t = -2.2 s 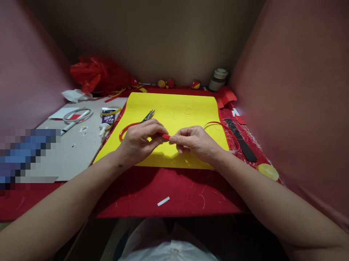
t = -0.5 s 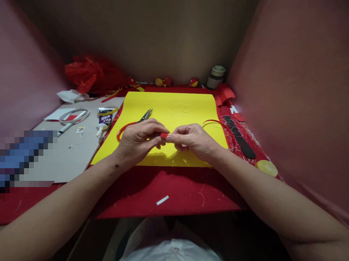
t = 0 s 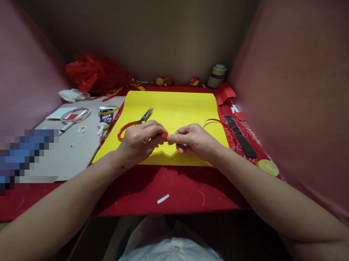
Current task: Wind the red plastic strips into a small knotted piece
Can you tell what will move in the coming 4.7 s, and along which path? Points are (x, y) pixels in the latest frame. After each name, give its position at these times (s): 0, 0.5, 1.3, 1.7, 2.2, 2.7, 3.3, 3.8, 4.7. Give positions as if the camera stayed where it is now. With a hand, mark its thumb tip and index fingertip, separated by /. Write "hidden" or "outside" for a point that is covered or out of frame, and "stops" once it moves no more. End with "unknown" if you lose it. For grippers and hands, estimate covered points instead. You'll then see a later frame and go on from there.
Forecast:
right hand: (165, 138)/(171, 145) (163, 138)/(177, 150) (166, 138)/(174, 148) (165, 136)/(172, 144) (167, 138)/(175, 147) (167, 137)/(172, 145) (168, 135)/(172, 144) (170, 135)/(173, 145) (165, 138)/(174, 148)

